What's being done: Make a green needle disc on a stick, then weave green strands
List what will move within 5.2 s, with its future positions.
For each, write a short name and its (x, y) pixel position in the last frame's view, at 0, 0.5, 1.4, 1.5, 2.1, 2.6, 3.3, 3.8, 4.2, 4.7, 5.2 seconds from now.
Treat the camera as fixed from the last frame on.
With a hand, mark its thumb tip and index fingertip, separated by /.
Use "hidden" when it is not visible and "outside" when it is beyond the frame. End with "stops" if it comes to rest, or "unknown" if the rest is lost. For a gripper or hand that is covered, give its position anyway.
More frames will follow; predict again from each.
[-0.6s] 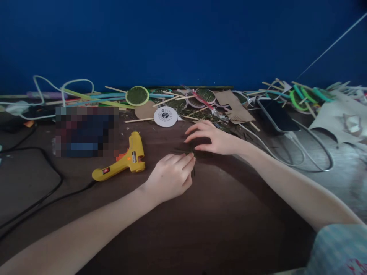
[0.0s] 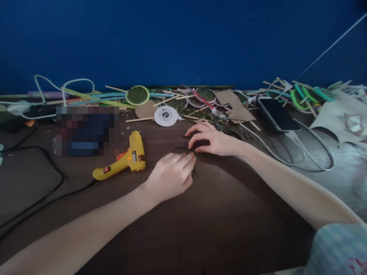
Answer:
left hand: (190, 170)/(196, 160) (190, 169)/(196, 160) (189, 170)/(196, 160) (189, 170)/(196, 160) (190, 169)/(196, 160) (188, 169)/(195, 160) (187, 168)/(195, 159) (188, 168)/(195, 160) (189, 169)/(197, 160) (190, 169)/(196, 160) (186, 158)/(189, 158)

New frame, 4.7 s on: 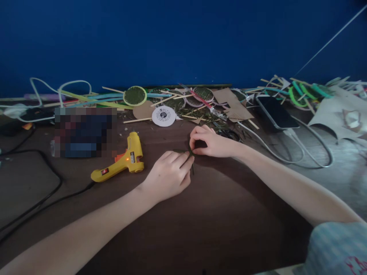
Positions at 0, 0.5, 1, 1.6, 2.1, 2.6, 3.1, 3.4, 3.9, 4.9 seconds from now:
single green needle strand: hidden hidden hidden hidden hidden hidden (218, 125) (217, 123) (228, 98) (212, 147)
left hand: (188, 169)/(194, 160) (184, 158)/(187, 158) (184, 153)/(187, 154) (189, 163)/(193, 156) (188, 164)/(193, 158) (188, 164)/(193, 158) (188, 164)/(193, 158) (187, 164)/(193, 158) (188, 164)/(193, 158) (183, 162)/(193, 156)
right hand: (193, 152)/(194, 151) (193, 153)/(194, 152) (194, 154)/(194, 152) (193, 154)/(194, 152) (220, 117)/(213, 118) (212, 127)/(215, 126) (216, 124)/(211, 119) (215, 120)/(213, 120) (224, 101)/(221, 102) (214, 145)/(206, 144)

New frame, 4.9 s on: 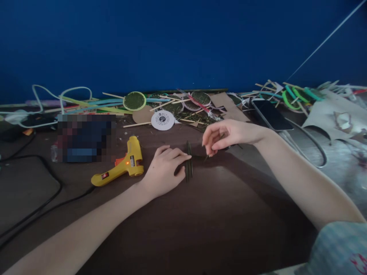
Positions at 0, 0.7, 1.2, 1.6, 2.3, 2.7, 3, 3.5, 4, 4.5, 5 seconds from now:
single green needle strand: (210, 150) (204, 155) (201, 165) (195, 168) (194, 164) hidden hidden hidden hidden hidden hidden
left hand: (183, 164)/(191, 159) (189, 181)/(191, 159) (186, 170)/(191, 163) (185, 169)/(190, 163) (181, 161)/(190, 160) (184, 160)/(189, 157) stops
right hand: (212, 148)/(204, 147) (208, 154)/(200, 150) (207, 167)/(197, 164) (206, 172)/(192, 169) (198, 167)/(200, 166) (196, 163)/(200, 164) (195, 162)/(200, 162) stops

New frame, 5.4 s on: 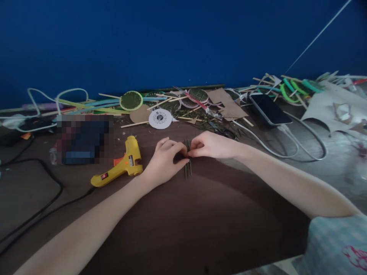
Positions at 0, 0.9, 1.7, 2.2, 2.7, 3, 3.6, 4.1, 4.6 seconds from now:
right hand: (188, 156)/(194, 158) (188, 154)/(189, 161) (196, 162)/(193, 162) (196, 167)/(196, 168) (191, 173)/(193, 171) (191, 171)/(194, 173) (193, 166)/(193, 170) (192, 172)/(191, 171) (193, 163)/(195, 168)

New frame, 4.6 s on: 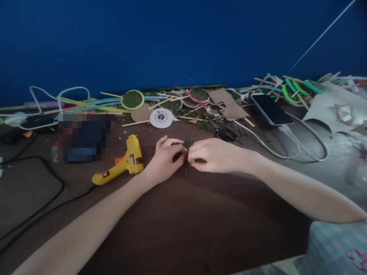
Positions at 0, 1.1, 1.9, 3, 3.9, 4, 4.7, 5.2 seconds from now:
left hand: (182, 156)/(186, 158) (189, 158)/(191, 160) (180, 154)/(187, 156) (184, 156)/(185, 155) (184, 155)/(184, 156) (184, 155)/(184, 156) stops
right hand: (193, 163)/(196, 168) (193, 142)/(193, 145) (194, 156)/(195, 156) (194, 154)/(194, 149) (193, 152)/(192, 151) (192, 153)/(192, 151) (192, 155)/(193, 151) (192, 157)/(192, 150)

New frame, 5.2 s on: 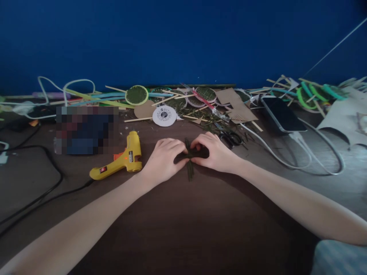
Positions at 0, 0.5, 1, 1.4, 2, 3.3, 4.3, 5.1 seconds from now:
right hand: (192, 159)/(193, 151) (193, 159)/(193, 150) (193, 160)/(194, 150) (193, 159)/(194, 151) (193, 160)/(195, 150) (195, 153)/(194, 150) (194, 152)/(195, 150) (201, 143)/(197, 144)

